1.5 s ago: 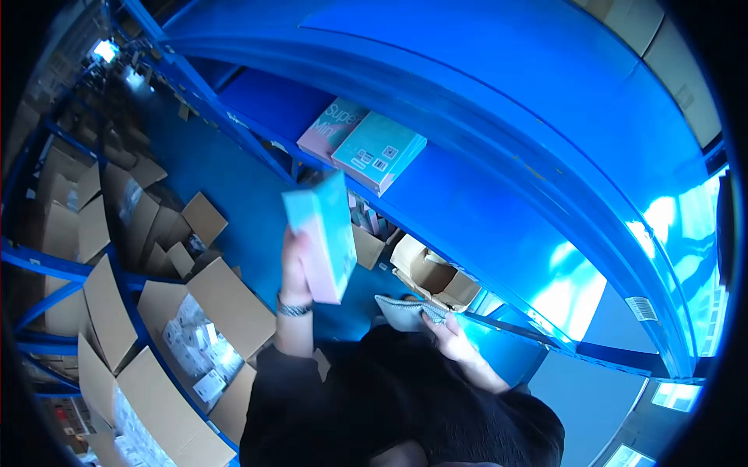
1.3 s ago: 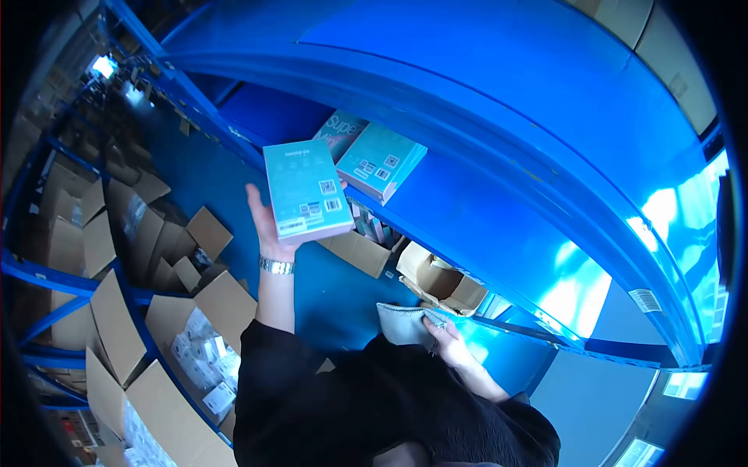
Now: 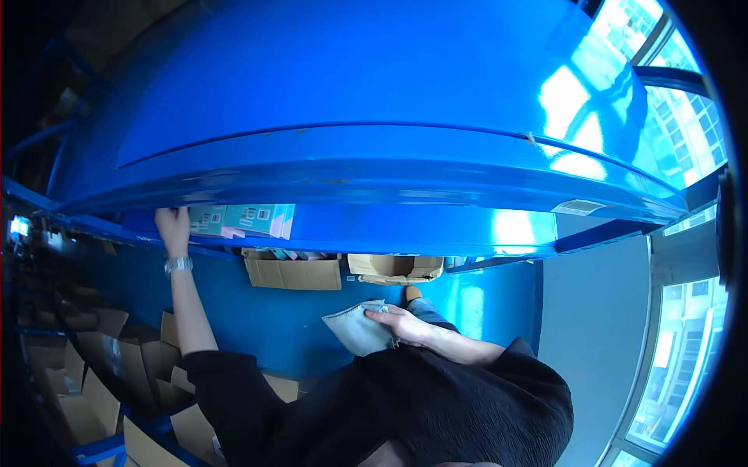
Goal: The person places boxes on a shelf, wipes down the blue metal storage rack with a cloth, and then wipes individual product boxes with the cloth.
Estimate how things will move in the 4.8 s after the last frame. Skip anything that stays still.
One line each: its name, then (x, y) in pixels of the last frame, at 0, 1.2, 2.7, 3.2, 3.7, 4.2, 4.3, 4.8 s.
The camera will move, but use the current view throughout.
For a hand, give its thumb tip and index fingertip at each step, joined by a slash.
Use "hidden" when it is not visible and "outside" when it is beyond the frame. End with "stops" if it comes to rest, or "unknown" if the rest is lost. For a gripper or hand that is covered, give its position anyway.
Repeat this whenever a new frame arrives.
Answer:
grey folded cloth: (356, 328) (425, 310) (522, 257) (496, 247) (473, 244) (447, 240) stops
left hand: (185, 198)/(178, 193) (577, 380)/(594, 367) (424, 226)/(418, 231) (417, 226)/(413, 221) (422, 219)/(422, 214) (414, 225)/(414, 219) (413, 226)/(413, 220) (401, 244)/(393, 236)
right hand: (368, 310)/(357, 311) (435, 297)/(415, 302) (515, 262)/(524, 230) (496, 262)/(498, 229) unknown

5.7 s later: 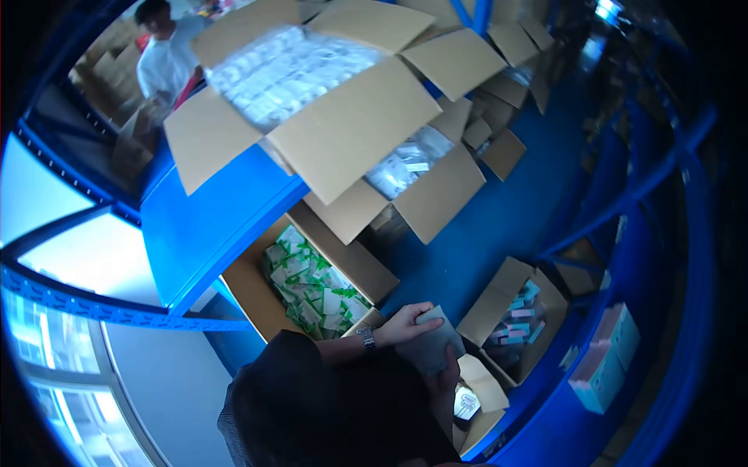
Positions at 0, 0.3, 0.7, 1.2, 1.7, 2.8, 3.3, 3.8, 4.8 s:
grey folded cloth: (432, 341) (412, 315) (419, 327) (411, 352) (374, 371) outside outside outside (518, 440)
left hand: (438, 324)/(434, 324) (409, 295)/(407, 301) (415, 305)/(414, 313) (407, 332)/(409, 335) (368, 350)/(370, 352) (450, 440)/(459, 436) (460, 453)/(466, 454) (489, 450)/(492, 453) (550, 425)/(553, 425)
right hand: (451, 347)/(437, 334) (432, 320)/(427, 311) (437, 330)/(429, 320) (426, 355)/(419, 339) (392, 377)/(382, 362) outside outside outside (505, 439)/(532, 444)

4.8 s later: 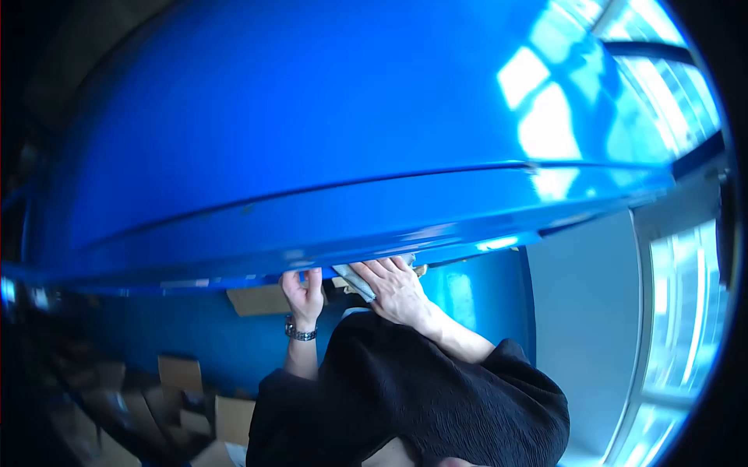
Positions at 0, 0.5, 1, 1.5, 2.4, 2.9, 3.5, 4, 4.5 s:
grey folded cloth: (360, 279) (474, 249) (524, 244) (482, 254) (522, 234) (493, 240) (525, 226) (483, 233) (493, 235)
left hand: (316, 266)/(311, 258) (383, 260)/(383, 253) (420, 255)/(421, 247) (422, 248)/(420, 244) (424, 240)/(422, 238) (427, 240)/(426, 238) (424, 239)/(424, 237) (428, 239)/(428, 237) (419, 239)/(414, 247)
right hand: (372, 293)/(349, 255) (456, 274)/(466, 240) (503, 263)/(521, 233) (464, 280)/(477, 244) (505, 260)/(515, 226) (480, 268)/(488, 232) (507, 246)/(517, 212) (469, 256)/(474, 218) (492, 224)/(495, 190)

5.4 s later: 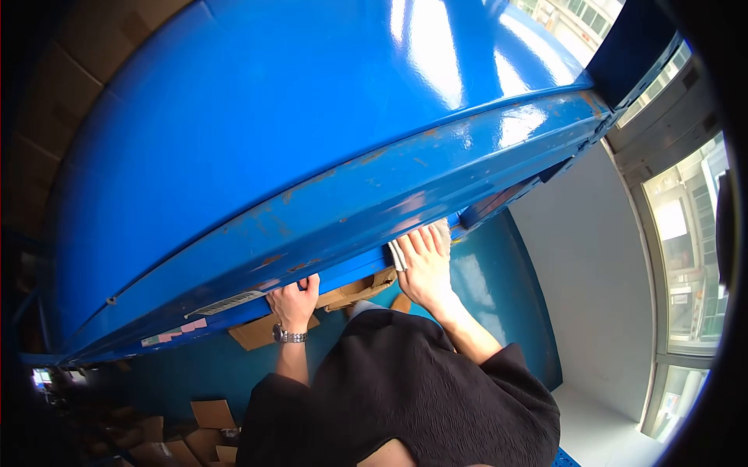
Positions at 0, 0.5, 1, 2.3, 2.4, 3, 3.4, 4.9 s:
grey folded cloth: (407, 248) (370, 264) (437, 245) (300, 299) (279, 310) (225, 354) (215, 388) (181, 428)
left hand: (310, 268)/(303, 280) (311, 269)/(311, 270) (313, 270)/(314, 270) (265, 313)/(261, 307) (257, 323)/(253, 316) (209, 361)/(205, 350) (200, 393)/(201, 388) (169, 430)/(172, 427)
right hand: (397, 264)/(394, 223) (366, 291)/(351, 256) (418, 272)/(420, 238) (312, 326)/(283, 305) (295, 330)/(265, 312) (235, 349)/(236, 335) (206, 372)/(217, 373) (182, 414)/(184, 413)

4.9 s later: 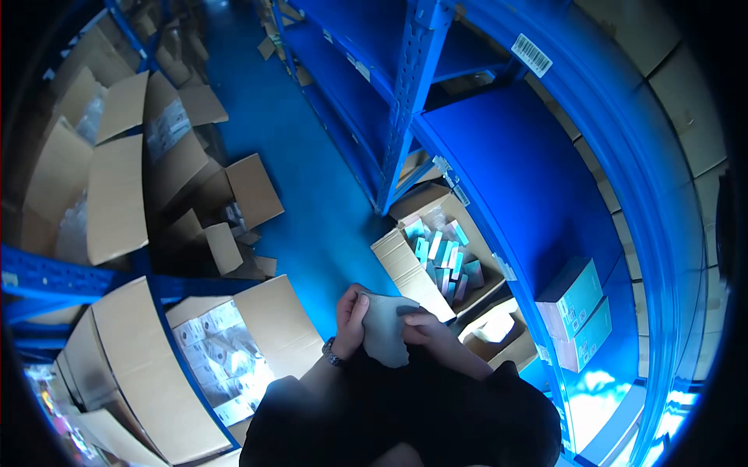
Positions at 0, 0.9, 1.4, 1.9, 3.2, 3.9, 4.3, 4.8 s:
grey folded cloth: (387, 327) (426, 238) (501, 213) (487, 209) hidden (500, 231) (512, 270) (485, 214)
left hand: (363, 297)/(371, 302) (415, 201)/(414, 205) (422, 145)/(423, 150) (420, 125)/(421, 126) (464, 143)/(464, 138) (469, 152)/(471, 150) (470, 154)/(470, 150) (472, 159)/(474, 155)
right hand: (432, 339)/(415, 324) (451, 242)/(428, 221) (502, 227)/(505, 218) (464, 204)/(489, 188) unknown

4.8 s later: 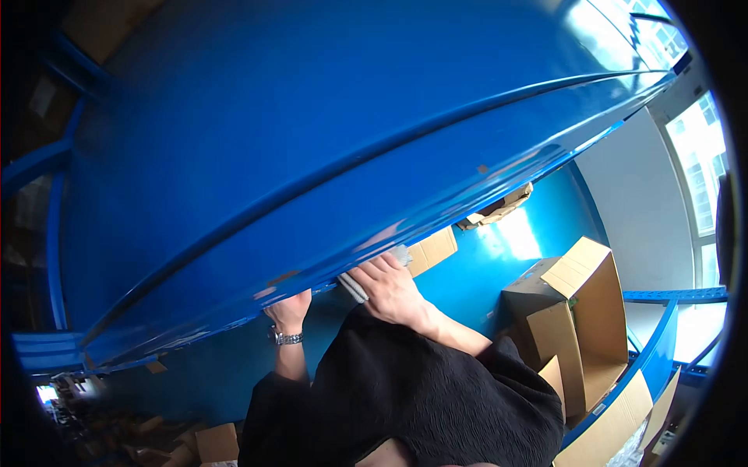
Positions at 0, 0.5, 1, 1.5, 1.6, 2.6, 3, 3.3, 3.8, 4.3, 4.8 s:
grey folded cloth: (370, 272) (418, 238) hidden hidden hidden (356, 270) (333, 292) (344, 287) (406, 251) (460, 228) (409, 258)
left hand: (298, 267)/(293, 264) (296, 269)/(292, 265) (297, 268)/(294, 265) (296, 267)/(293, 264) (296, 267)/(293, 264) (302, 277)/(301, 272) (306, 290)/(303, 279) (305, 293)/(300, 282) (306, 288)/(301, 280) (311, 276)/(305, 269) (309, 270)/(303, 263)
right hand: (366, 284)/(349, 247) (402, 253)/(392, 214) (419, 217)/(414, 184) (358, 226)/(351, 203) (349, 232)/(339, 206) (341, 302)/(334, 266) (319, 328)/(306, 295) (331, 320)/(318, 288) (392, 281)/(387, 247) (439, 248)/(445, 214) (396, 287)/(388, 252)

